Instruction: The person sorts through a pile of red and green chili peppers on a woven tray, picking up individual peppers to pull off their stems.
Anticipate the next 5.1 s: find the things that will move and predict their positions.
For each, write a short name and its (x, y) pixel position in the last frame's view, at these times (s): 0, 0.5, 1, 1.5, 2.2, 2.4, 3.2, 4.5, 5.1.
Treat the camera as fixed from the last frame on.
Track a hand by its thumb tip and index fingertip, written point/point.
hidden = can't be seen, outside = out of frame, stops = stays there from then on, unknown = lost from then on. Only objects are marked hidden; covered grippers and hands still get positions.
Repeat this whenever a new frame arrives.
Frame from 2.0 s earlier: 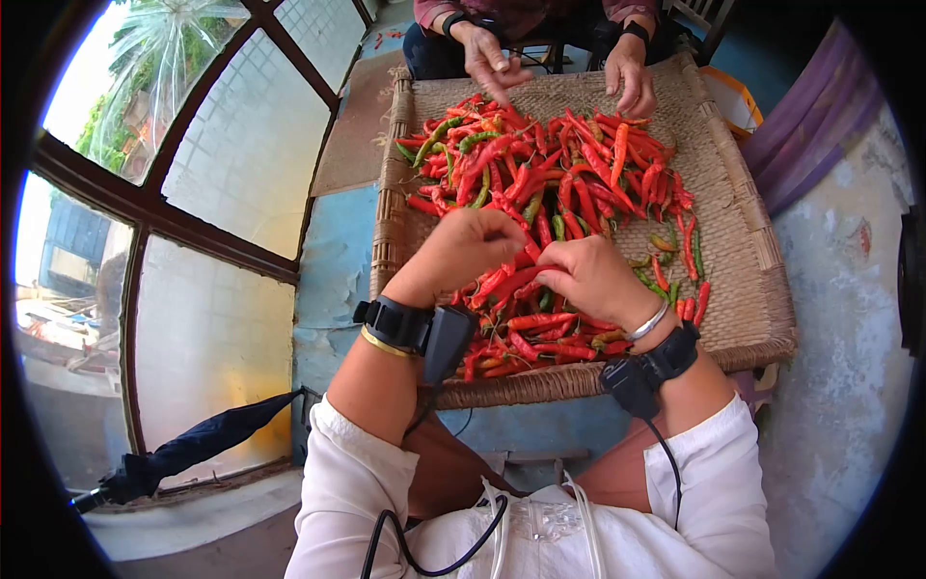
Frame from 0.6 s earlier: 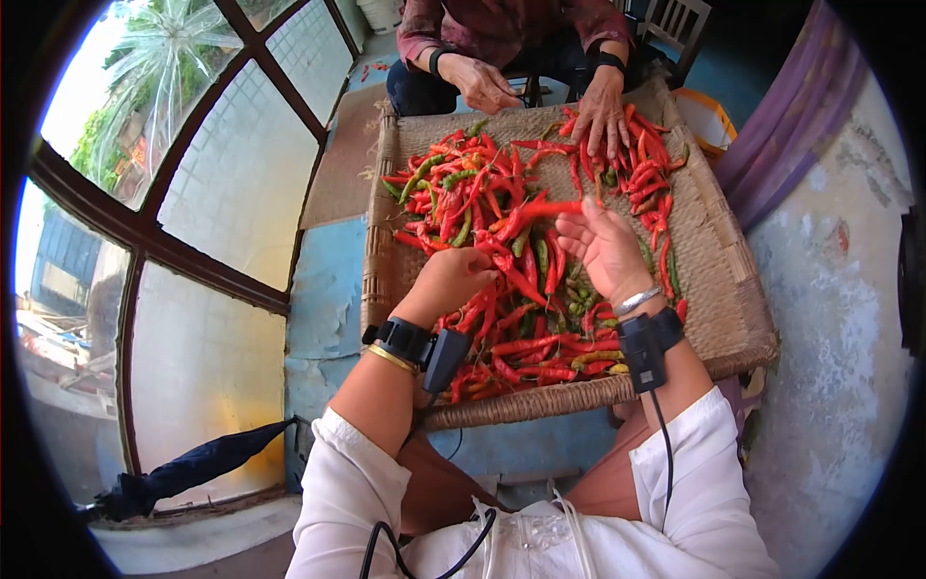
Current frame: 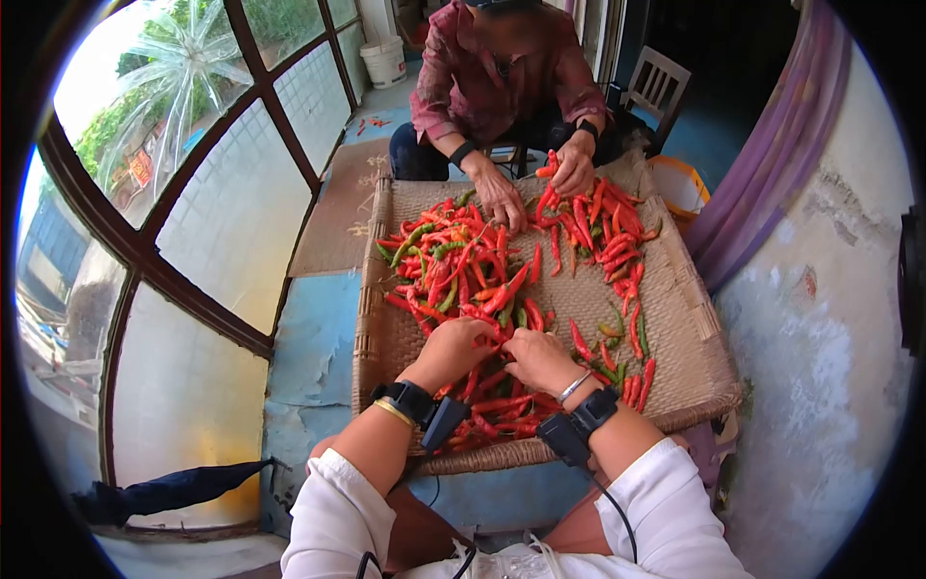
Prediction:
red chili pepper: (499, 345) (514, 336) (550, 274) stops
red chili pepper: hidden hidden hidden hidden (516, 308) (531, 296) (596, 287) stops
left hand: (487, 349)/(490, 335) (490, 347)/(492, 334) (468, 331)/(460, 312) (472, 356)/(467, 343) (507, 344)/(505, 341) (504, 346)/(501, 342) (478, 352)/(478, 340) (474, 310)/(474, 309) (465, 333)/(462, 325)
right hand: (509, 368)/(509, 356) (532, 340)/(527, 339) (534, 303)/(536, 286) (496, 357)/(492, 345) (511, 315)/(510, 329) (526, 301)/(523, 314) (498, 341)/(491, 341) (511, 335)/(513, 341) (514, 318)/(510, 316)

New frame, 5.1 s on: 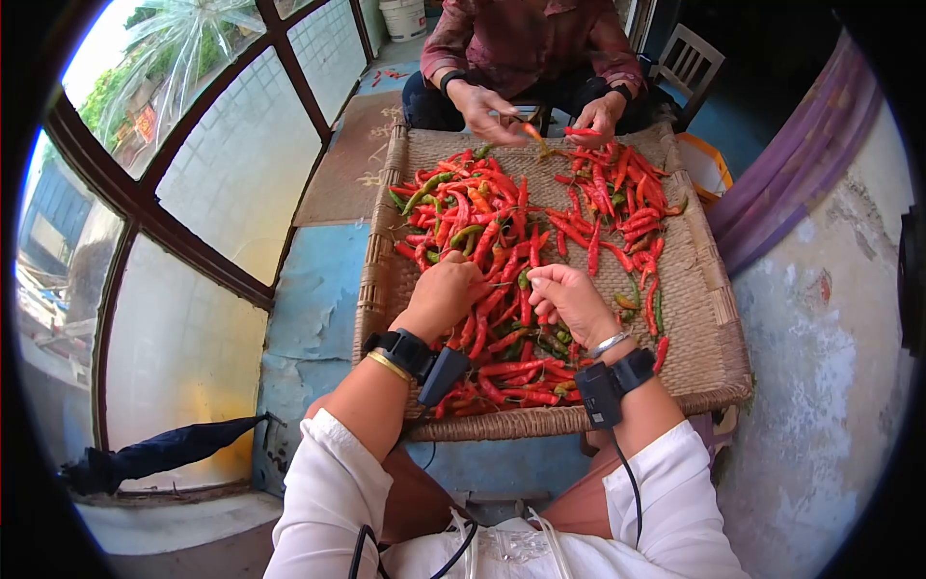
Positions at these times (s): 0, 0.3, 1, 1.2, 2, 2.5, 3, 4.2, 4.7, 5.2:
left hand: (479, 290)/(476, 282) (516, 307)/(512, 291) (484, 319)/(466, 306) (485, 318)/(467, 302) (489, 264)/(485, 273) (509, 310)/(506, 295) (518, 323)/(521, 316) (518, 310)/(524, 298) (519, 299)/(521, 285) (503, 334)/(500, 323)
right hand: (534, 279)/(529, 276) (516, 293)/(513, 291) (569, 252)/(557, 255) (552, 266)/(541, 267) (552, 262)/(546, 270) (529, 287)/(526, 276) (524, 293)/(523, 299) (554, 264)/(547, 260) (534, 301)/(535, 306) (552, 267)/(540, 267)

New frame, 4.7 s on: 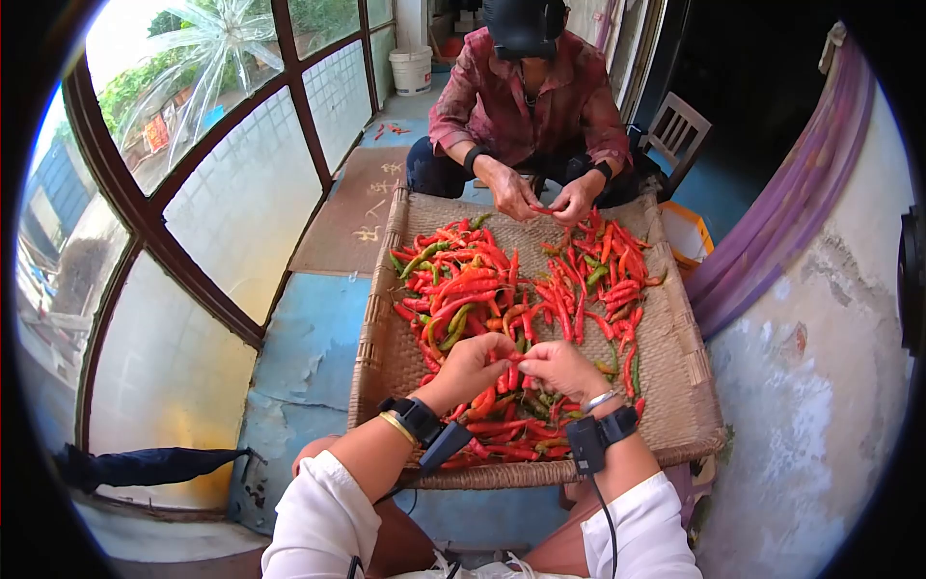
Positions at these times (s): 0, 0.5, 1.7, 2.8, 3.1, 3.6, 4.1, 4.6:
left hand: (508, 364)/(509, 352) (490, 395)/(488, 384) (470, 337)/(466, 323) (456, 324)/(445, 306) (460, 355)/(453, 345) (508, 364)/(503, 357) (470, 358)/(475, 335) (503, 367)/(497, 355)
right hand: (521, 366)/(521, 370) (538, 336)/(527, 336) (579, 318)/(578, 315) (578, 319)/(574, 316) (525, 346)/(517, 342) (512, 353)/(507, 346) (583, 321)/(579, 317) (507, 359)/(502, 347)

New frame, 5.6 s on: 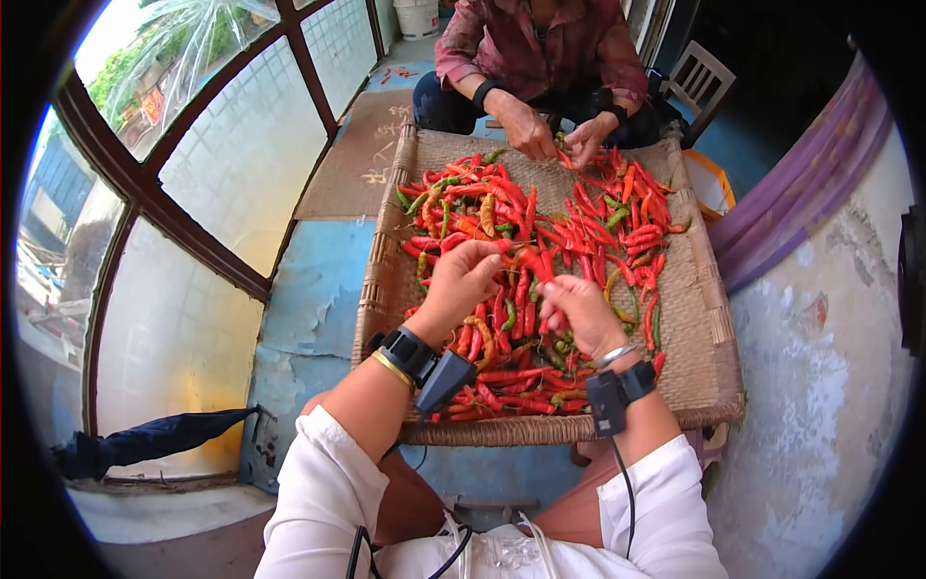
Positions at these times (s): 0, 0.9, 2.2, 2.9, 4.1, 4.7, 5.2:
curved red chili pepper: hidden hidden hidden hidden hidden (548, 271) (598, 264)
left hand: (497, 255)/(501, 257) (511, 313)/(509, 310) (512, 300)/(511, 285) (513, 309)/(519, 297) (471, 312)/(472, 298) (510, 307)/(506, 296) (509, 327)/(512, 297)
right hand: (547, 284)/(538, 293) (538, 289)/(528, 293) (545, 285)/(544, 283) (531, 303)/(527, 301) (540, 289)/(531, 289) (574, 262)/(565, 268) (540, 297)/(541, 290)

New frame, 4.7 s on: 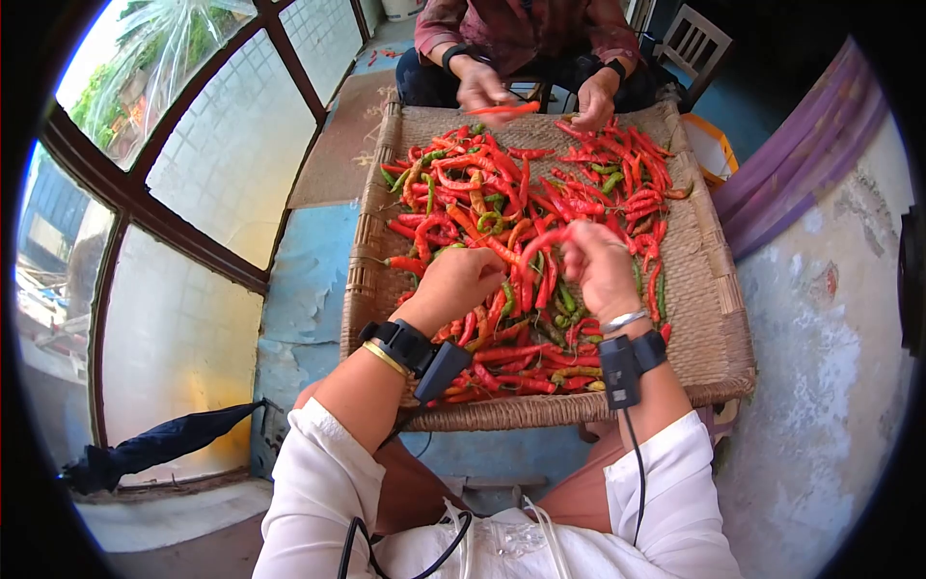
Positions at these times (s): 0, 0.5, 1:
curved red chili pepper: (541, 242) (594, 232) hidden
left hand: (501, 282)/(497, 271) (503, 303)/(505, 271) (517, 293)/(518, 269)
right hand: (566, 231)/(558, 237) (534, 270)/(535, 262) (525, 273)/(517, 280)

